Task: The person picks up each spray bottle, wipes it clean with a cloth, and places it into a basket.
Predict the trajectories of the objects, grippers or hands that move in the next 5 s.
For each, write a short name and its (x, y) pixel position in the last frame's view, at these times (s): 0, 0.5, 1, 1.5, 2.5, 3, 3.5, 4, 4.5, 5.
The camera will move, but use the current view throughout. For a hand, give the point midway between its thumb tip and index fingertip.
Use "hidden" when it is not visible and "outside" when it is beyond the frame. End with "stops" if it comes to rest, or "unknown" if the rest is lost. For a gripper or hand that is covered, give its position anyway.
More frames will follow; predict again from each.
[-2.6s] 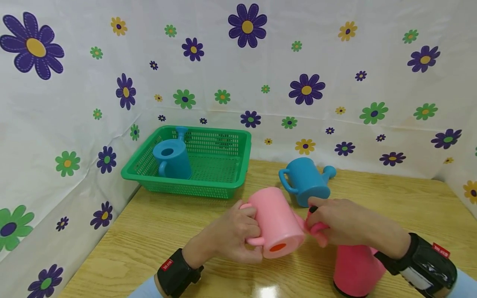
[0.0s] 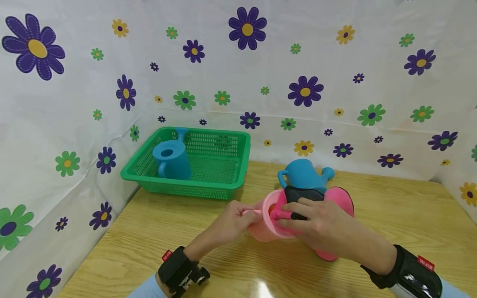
pink watering can: (268, 219) (268, 215) (269, 214) (273, 215) (271, 210) (262, 189) (235, 160) (229, 159) (215, 157) (207, 153)
pink cloth with black trim: (320, 212) (318, 209) (320, 218) (321, 233) (327, 245) (334, 266) (343, 265) stops
left hand: (245, 215) (243, 213) (241, 214) (240, 216) (242, 212) (235, 192) (211, 168) (219, 171) (198, 154) (189, 155)
right hand: (275, 226) (278, 232) (280, 225) (282, 212) (285, 223) (298, 231) (305, 228) (308, 229) stops

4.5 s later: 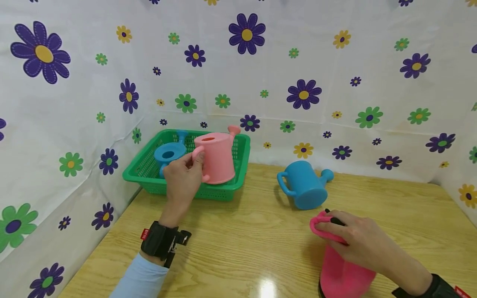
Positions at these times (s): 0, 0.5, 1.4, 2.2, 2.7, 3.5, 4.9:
pink watering can: (215, 158) (207, 155) (205, 165) stops
blue watering can: (306, 185) (306, 185) (306, 185) (306, 185) (321, 176) (283, 206) (309, 183)
pink cloth with black trim: (343, 265) (343, 266) (351, 268) (355, 266) (356, 267) (348, 271) (319, 230)
left hand: (199, 155) (189, 156) (190, 175) (271, 174) (281, 179) (248, 204) (265, 201)
right hand: (309, 230) (310, 230) (319, 239) (319, 266) (319, 263) (321, 253) (285, 202)

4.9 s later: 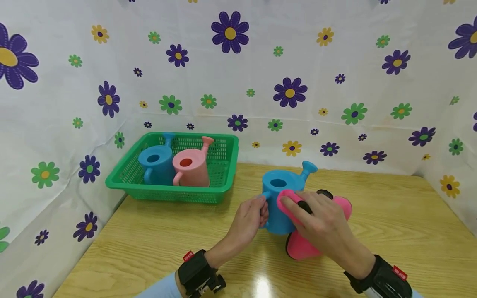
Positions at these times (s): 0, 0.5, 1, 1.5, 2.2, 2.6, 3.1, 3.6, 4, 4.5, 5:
blue watering can: (280, 201) (279, 200) (279, 196) (275, 189) (273, 192) (273, 192) (275, 197) (277, 202) (277, 208) (277, 212) (276, 215)
pink cloth with black trim: (308, 230) (307, 232) (308, 237) (309, 242) (307, 245) (306, 245) (304, 239) (305, 236) stops
left hand: (254, 203) (253, 203) (250, 200) (244, 194) (239, 193) (239, 193) (240, 196) (242, 199) (243, 201) stops
right hand: (274, 203) (270, 205) (269, 212) (265, 224) (263, 229) (263, 229) (268, 221) (270, 214) (273, 213) stops

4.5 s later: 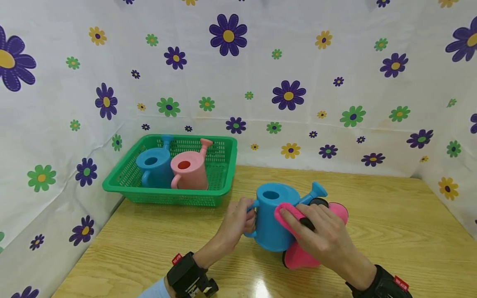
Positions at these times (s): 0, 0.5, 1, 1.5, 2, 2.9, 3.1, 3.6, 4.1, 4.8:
blue watering can: (276, 216) (275, 219) (272, 217) (267, 206) (261, 200) (270, 217) (272, 220) (274, 225) (279, 228) (274, 216)
pink cloth with black trim: (306, 238) (307, 241) (309, 247) (311, 252) (311, 253) (310, 252) (311, 250) (310, 248) (315, 249) (320, 260)
left hand: (241, 207) (239, 206) (235, 202) (229, 195) (222, 190) (232, 201) (235, 203) (238, 207) (242, 209) (236, 199)
right hand: (275, 215) (274, 216) (272, 223) (264, 235) (264, 238) (271, 228) (274, 225) (279, 217) (283, 217) (278, 234)

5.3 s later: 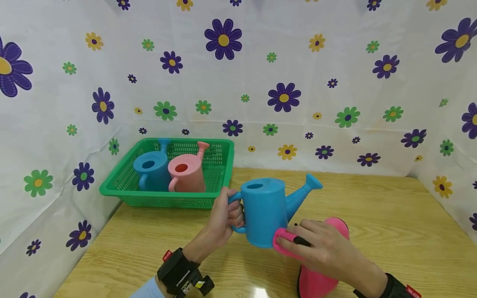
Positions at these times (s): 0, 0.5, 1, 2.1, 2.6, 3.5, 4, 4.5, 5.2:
blue watering can: (265, 212) (264, 213) (267, 217) (272, 223) (272, 222) (268, 216) (261, 208) (263, 210) (270, 218)
pink cloth with black trim: (317, 263) (314, 262) (312, 260) (306, 251) (306, 247) (308, 256) (311, 262) (312, 261) (310, 254)
left hand: (226, 197) (226, 199) (229, 202) (236, 209) (235, 209) (229, 204) (222, 199) (224, 201) (232, 208)
right hand: (271, 242) (271, 239) (273, 235) (281, 216) (286, 207) (281, 216) (280, 226) (281, 225) (285, 215)

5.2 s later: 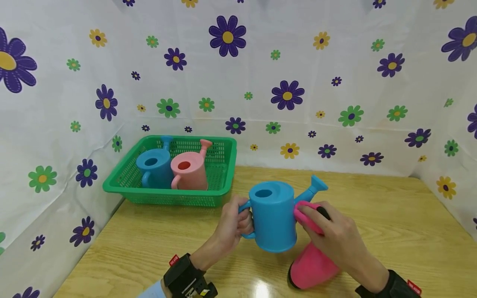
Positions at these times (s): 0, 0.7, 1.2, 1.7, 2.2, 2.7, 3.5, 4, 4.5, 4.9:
pink cloth with black trim: (314, 252) (318, 243) (324, 236) (328, 231) (322, 242) (317, 258) (314, 261) stops
right hand: (288, 214) (296, 205) (304, 198) (311, 195) (302, 204) (290, 218) (287, 222) stops

